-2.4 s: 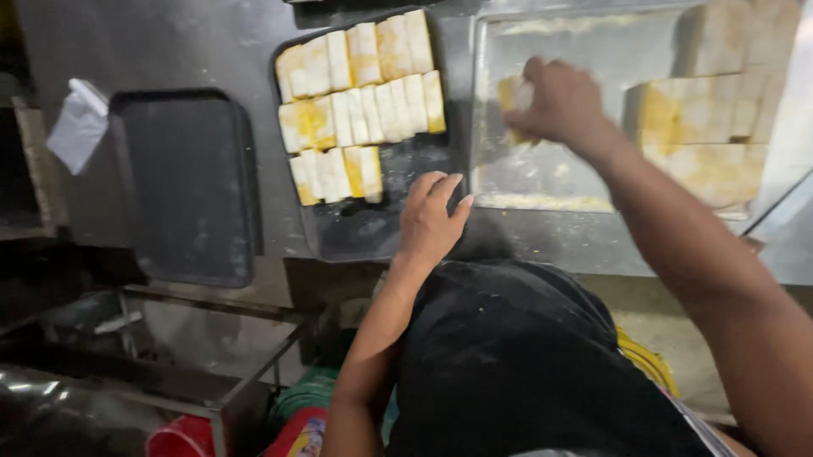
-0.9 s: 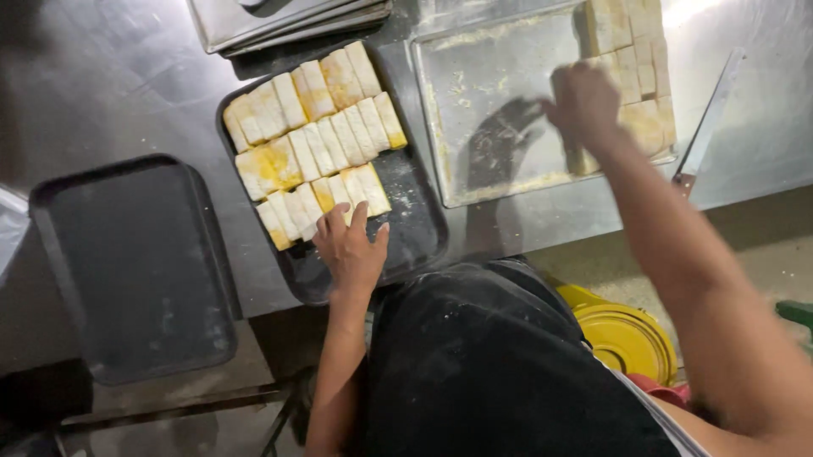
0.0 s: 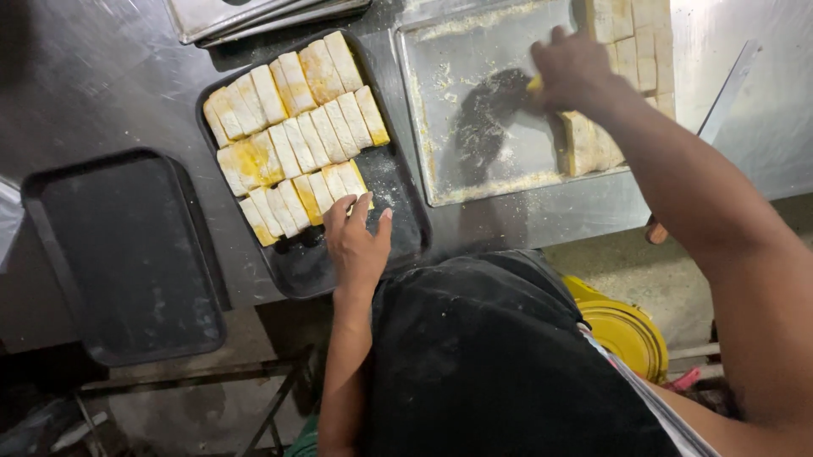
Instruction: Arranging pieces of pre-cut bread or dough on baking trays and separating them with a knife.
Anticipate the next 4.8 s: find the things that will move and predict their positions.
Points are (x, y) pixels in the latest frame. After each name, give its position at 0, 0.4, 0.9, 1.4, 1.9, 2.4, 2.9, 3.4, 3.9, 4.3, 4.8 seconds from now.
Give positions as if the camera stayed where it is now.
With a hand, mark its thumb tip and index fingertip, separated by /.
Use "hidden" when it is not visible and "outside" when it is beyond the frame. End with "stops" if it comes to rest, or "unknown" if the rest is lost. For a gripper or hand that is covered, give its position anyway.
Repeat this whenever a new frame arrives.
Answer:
pair of yellow-crusted bread slices: (546, 89) (528, 75) (471, 109) (381, 183) (382, 181) (381, 187) (384, 186) (381, 186) (369, 176) stops
left hand: (388, 213)/(369, 194) (404, 211)/(386, 190) (380, 227)/(363, 210) (379, 229)/(360, 195) (371, 212)/(359, 166) (371, 217)/(361, 168) (375, 217)/(359, 166) (377, 223)/(353, 173) (355, 228)/(329, 198) (374, 202)/(365, 187) (386, 205)/(371, 183)
right hand: (538, 105)/(545, 65) (509, 76)/(525, 39) (461, 131)/(484, 71) (397, 211)/(394, 152) (410, 199)/(380, 154) (415, 200)/(380, 156) (403, 209)/(376, 164) (404, 215)/(379, 163) (439, 182)/(440, 136) (573, 110)/(581, 92) (555, 135)/(565, 114)

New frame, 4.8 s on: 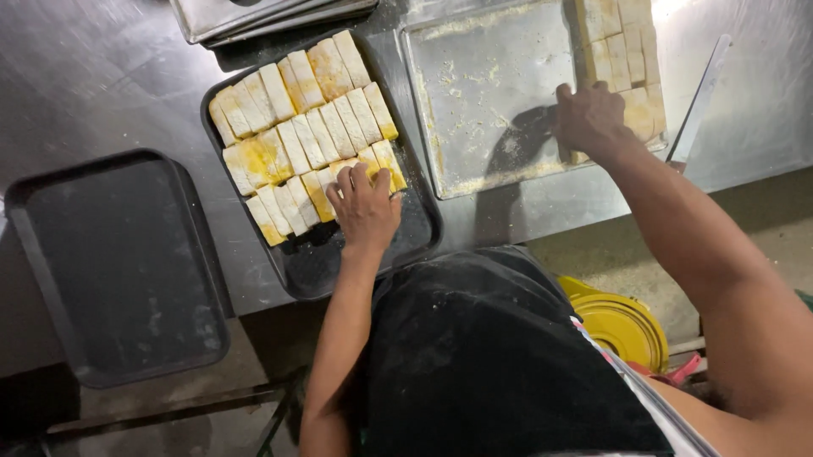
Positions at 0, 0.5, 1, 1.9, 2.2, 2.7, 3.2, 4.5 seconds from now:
single bread slice: (575, 142) (573, 142) (438, 160) (400, 162) stops
bunch of pale bread slices: hidden hidden hidden (604, 121) (604, 121) (604, 121) (604, 121) (576, 134)
left hand: (398, 196)/(384, 174) (402, 194)/(388, 171) (396, 194)/(390, 174) (287, 274)/(283, 279) (303, 270)/(297, 282) (320, 223)/(304, 210) (578, 144)/(558, 126) (550, 178)/(551, 108)
right hand: (557, 125)/(565, 106) (561, 137)/(555, 113) (438, 153)/(441, 124) (412, 192)/(427, 149) (415, 194)/(439, 159) (595, 158)/(621, 142) (662, 116)/(670, 114) (594, 156)/(627, 111)

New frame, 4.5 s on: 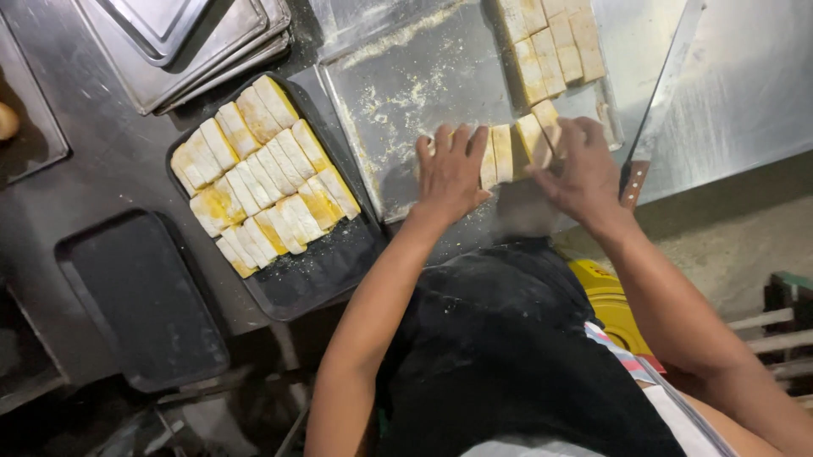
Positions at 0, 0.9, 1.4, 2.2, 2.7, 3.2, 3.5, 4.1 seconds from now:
bunch of pale bread slices: (502, 152) (438, 184) (266, 304) (268, 291) (253, 291) (266, 286) stops
bunch of cut bread slices: hidden hidden (492, 172) (492, 172) (492, 172) (512, 157) (534, 142) (511, 151)
left hand: (487, 195)/(476, 127) (436, 230)/(417, 167) (279, 318)/(241, 286) (271, 318)/(237, 285) (268, 305)/(233, 280) (290, 290)/(263, 269) (298, 288)/(271, 267) (283, 297)/(256, 279)
right hand: (530, 170)/(561, 120) (470, 220)/(440, 144) (307, 309)/(252, 283) (284, 311)/(262, 284) (420, 197)/(393, 169) (483, 176)/(503, 157) (518, 167)/(579, 108) (485, 163)/(554, 104)

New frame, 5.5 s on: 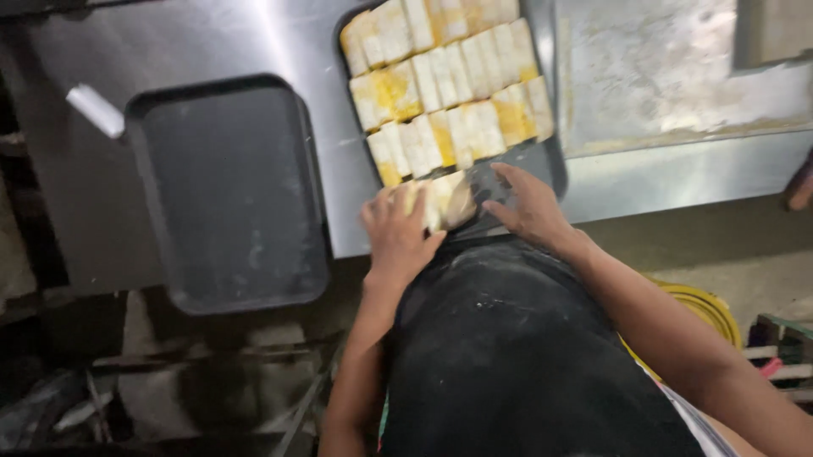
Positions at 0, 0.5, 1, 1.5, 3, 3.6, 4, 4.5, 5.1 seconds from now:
stack of bread slices: (777, 32) (777, 32) (769, 31) (724, 66) (500, 186) (498, 171) (493, 176) (510, 167) (501, 174)
left hand: (440, 234)/(423, 187) (473, 197)/(444, 167) (508, 188)/(481, 159) (524, 176)/(499, 146) (447, 209)/(424, 177) (458, 214)/(460, 174) (475, 219)/(470, 166) (486, 212)/(487, 150) (521, 207)/(517, 147)
right hand: (490, 205)/(499, 163) (737, 70)/outside (726, 59)/outside (692, 96)/(780, 14) (492, 204)/(499, 152) (520, 210)/(507, 148) (506, 203)/(496, 142) (535, 201)/(515, 137) (707, 29)/outside

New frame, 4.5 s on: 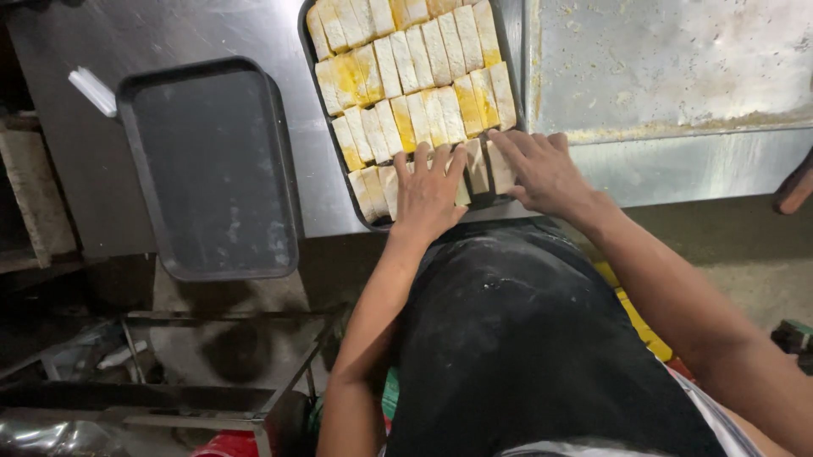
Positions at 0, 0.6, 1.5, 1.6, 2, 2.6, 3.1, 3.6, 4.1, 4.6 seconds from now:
yellow-edged bread slice: hidden outside (567, 121) (533, 154) (508, 157) (535, 158) stops
clump of bread slices: hidden hidden outside outside outside outside outside outside (375, 10) (346, 27)
left hand: (460, 208)/(460, 147) (493, 206)/(491, 146) (485, 196)/(470, 149) (479, 197)/(465, 149) (454, 203)/(436, 162) (489, 186)/(468, 150) (525, 162)/(506, 124) (487, 179)/(459, 147) (407, 218)/(375, 195) (356, 196)/(325, 167)
right hand: (512, 200)/(492, 135) (718, 29)/outside (578, 154)/(560, 86) (548, 183)/(519, 124) (529, 181)/(504, 138) (802, 13)/outside (744, 21)/outside (727, 7)/outside (404, 52)/outside (370, 70)/outside

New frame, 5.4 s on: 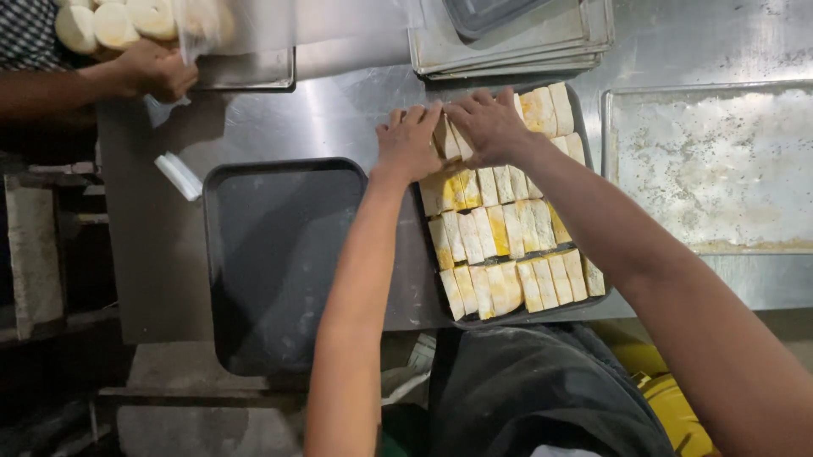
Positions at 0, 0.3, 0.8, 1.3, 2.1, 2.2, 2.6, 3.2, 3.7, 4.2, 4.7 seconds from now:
silver metal baking sheet: (718, 168) (718, 168) (718, 168) (718, 168) (718, 168) (718, 168) (718, 168) (789, 139) (801, 138) outside outside
clump of bread slices: (450, 135) (448, 134) (442, 134) (446, 131) (443, 106) (443, 106) (443, 106) (443, 106) hidden hidden hidden
left hand: (447, 165)/(436, 101) (439, 162)/(433, 101) (428, 167)/(421, 108) (425, 174)/(414, 100) (455, 156)/(438, 82) (505, 137)/(485, 79) outside (685, 54)/(672, 38) (753, 32)/(708, 57) (763, 30)/(739, 33) outside
right hand: (461, 173)/(449, 108) (459, 170)/(448, 103) (455, 167)/(445, 104) (472, 165)/(460, 89) (581, 181)/(611, 132) (629, 175)/(664, 133) (725, 144)/(741, 117) (715, 221)/(718, 227) (717, 231)/(720, 219) (787, 242)/(793, 228) outside

